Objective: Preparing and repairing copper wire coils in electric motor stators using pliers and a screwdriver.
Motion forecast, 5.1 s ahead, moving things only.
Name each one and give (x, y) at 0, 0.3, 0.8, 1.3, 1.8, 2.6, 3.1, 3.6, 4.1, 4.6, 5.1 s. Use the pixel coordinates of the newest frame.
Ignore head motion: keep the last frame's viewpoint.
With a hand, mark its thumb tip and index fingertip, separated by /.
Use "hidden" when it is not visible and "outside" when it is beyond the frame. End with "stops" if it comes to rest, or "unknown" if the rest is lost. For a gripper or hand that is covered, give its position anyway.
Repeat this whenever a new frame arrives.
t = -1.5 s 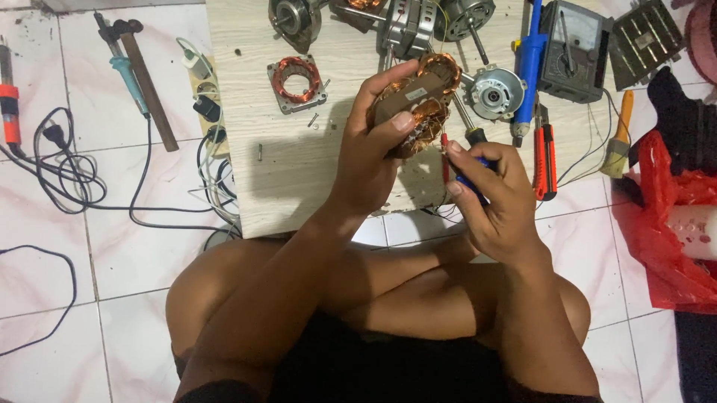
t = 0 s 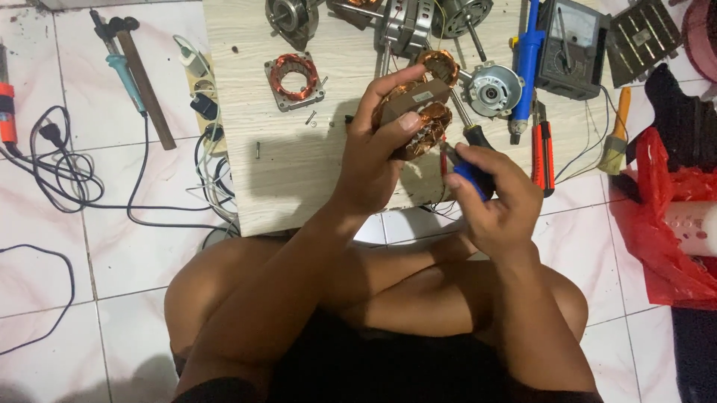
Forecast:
blue-handled cutting pliers: (464, 170) (473, 167) (478, 162) (457, 173) (457, 172) (454, 177) (457, 172) (455, 176) stops
left hand: (411, 123)/(419, 70) (394, 115)/(402, 63) (393, 114)/(401, 63) (406, 120)/(412, 66) (424, 133)/(425, 77) (427, 138)/(425, 82) (429, 139)/(429, 82) (433, 143)/(433, 88) stops
right hand: (452, 181)/(464, 152) (485, 174)/(481, 139) (491, 163)/(489, 128) (444, 180)/(462, 151) (438, 178)/(458, 154) (438, 183)/(457, 161) (439, 180)/(457, 155) (437, 182)/(456, 158) stops

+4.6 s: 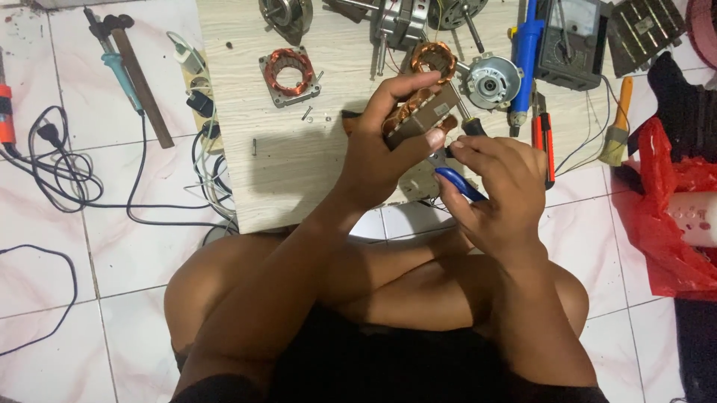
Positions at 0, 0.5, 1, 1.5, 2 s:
brown stator with copper windings: (420, 115) (420, 115) (406, 104) (414, 110) (415, 115)
blue-handled cutting pliers: (455, 171) (455, 172) (460, 166) (475, 161) (470, 164)
left hand: (435, 141)/(434, 81) (435, 141)/(431, 79) (390, 100)/(406, 55) (389, 90)/(428, 86) (393, 90)/(432, 97)
right hand: (438, 177)/(456, 152) (439, 177)/(456, 154) (444, 173)/(464, 145) (455, 164)/(483, 136) (450, 170)/(474, 138)

